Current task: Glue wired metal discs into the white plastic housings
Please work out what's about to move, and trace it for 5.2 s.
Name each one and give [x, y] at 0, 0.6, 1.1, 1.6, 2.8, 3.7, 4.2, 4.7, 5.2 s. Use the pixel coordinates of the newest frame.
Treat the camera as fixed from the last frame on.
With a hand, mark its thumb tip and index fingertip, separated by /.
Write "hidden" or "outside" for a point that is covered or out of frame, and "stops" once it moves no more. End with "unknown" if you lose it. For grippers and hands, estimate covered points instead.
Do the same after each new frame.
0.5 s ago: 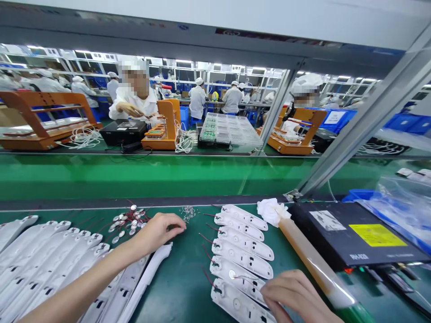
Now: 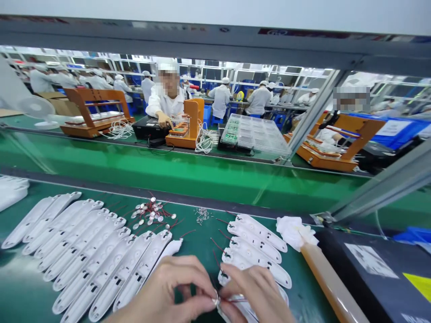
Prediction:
wired metal disc: [217, 302] [265, 245] [247, 235] [248, 235] hidden hidden hidden hidden hidden
wired metal disc: hidden hidden [180, 210] [181, 206] [202, 227] [221, 248] [212, 257] [239, 238] [256, 227]
left hand: [215, 301]/[217, 303] [170, 211]/[173, 213] [180, 203]/[184, 204] [181, 200]/[180, 204] [200, 226]/[201, 231] [199, 242]/[203, 248] [210, 251]/[207, 256] [195, 264]/[200, 267] [189, 231]/[190, 242]

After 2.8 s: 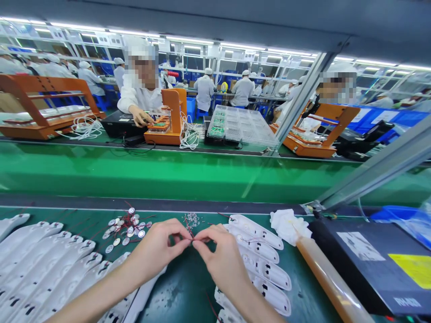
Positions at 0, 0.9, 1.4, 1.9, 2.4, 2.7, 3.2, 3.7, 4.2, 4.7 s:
wired metal disc: [192, 240] [216, 267] [206, 281] [235, 245] [250, 226] [249, 226] [248, 226] hidden hidden hidden
wired metal disc: hidden hidden hidden [179, 256] hidden hidden hidden [216, 282] [272, 259] [248, 257]
left hand: [189, 240]/[191, 244] [189, 263]/[193, 268] [203, 274]/[199, 280] [187, 285]/[193, 286] [177, 245]/[180, 256] [183, 243]/[182, 254] [189, 242]/[191, 246] [211, 279]/[213, 283] [150, 214]/[150, 217] [149, 218]/[149, 225]
right hand: [197, 241]/[192, 244] [217, 257]/[210, 245] [206, 281]/[209, 253] unknown

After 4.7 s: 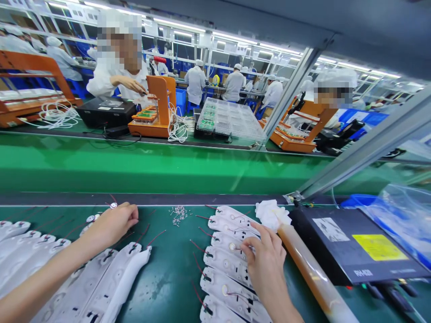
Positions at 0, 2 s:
wired metal disc: [114, 206] [225, 290]
left hand: [133, 214]/[134, 220] [217, 296]/[221, 292]
right hand: [247, 240]/[243, 248] [238, 280]/[237, 287]

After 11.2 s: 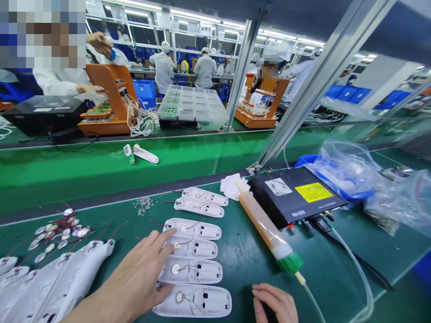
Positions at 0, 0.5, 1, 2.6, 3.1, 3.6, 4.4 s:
glue syringe with green cap: [267, 230] [267, 230] [267, 230] [267, 230] [264, 227] [271, 217] [286, 222]
bunch of four white plastic housings: [192, 262] [167, 265] [108, 164] [154, 139] stops
pair of white plastic housings: [202, 202] [202, 202] [202, 202] [160, 168] [163, 173] stops
left hand: [158, 277]/[173, 254] [135, 288]/[154, 259] [103, 175]/[98, 173] [166, 169]/[165, 167] [277, 231]/[277, 230] [265, 219]/[273, 201] [218, 179]/[214, 179]

